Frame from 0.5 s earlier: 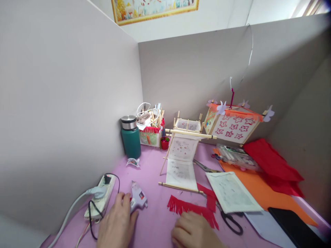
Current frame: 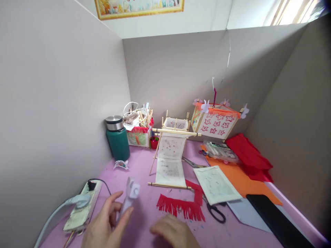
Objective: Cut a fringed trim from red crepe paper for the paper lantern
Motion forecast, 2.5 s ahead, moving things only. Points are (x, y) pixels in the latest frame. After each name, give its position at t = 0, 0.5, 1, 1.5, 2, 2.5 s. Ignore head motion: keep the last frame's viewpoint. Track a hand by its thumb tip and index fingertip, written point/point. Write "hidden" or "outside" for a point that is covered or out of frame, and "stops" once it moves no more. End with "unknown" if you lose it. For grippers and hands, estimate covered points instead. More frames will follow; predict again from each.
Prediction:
lavender hot glue gun: (130, 194) (195, 203) (195, 193) stops
left hand: (129, 206)/(121, 193) (173, 215)/(176, 209) (168, 180)/(167, 179) (171, 184)/(170, 185) stops
right hand: outside/(150, 236) (180, 223)/(173, 216) (190, 197)/(185, 212) (189, 195)/(187, 214) (188, 196)/(187, 216) (187, 196)/(183, 210)

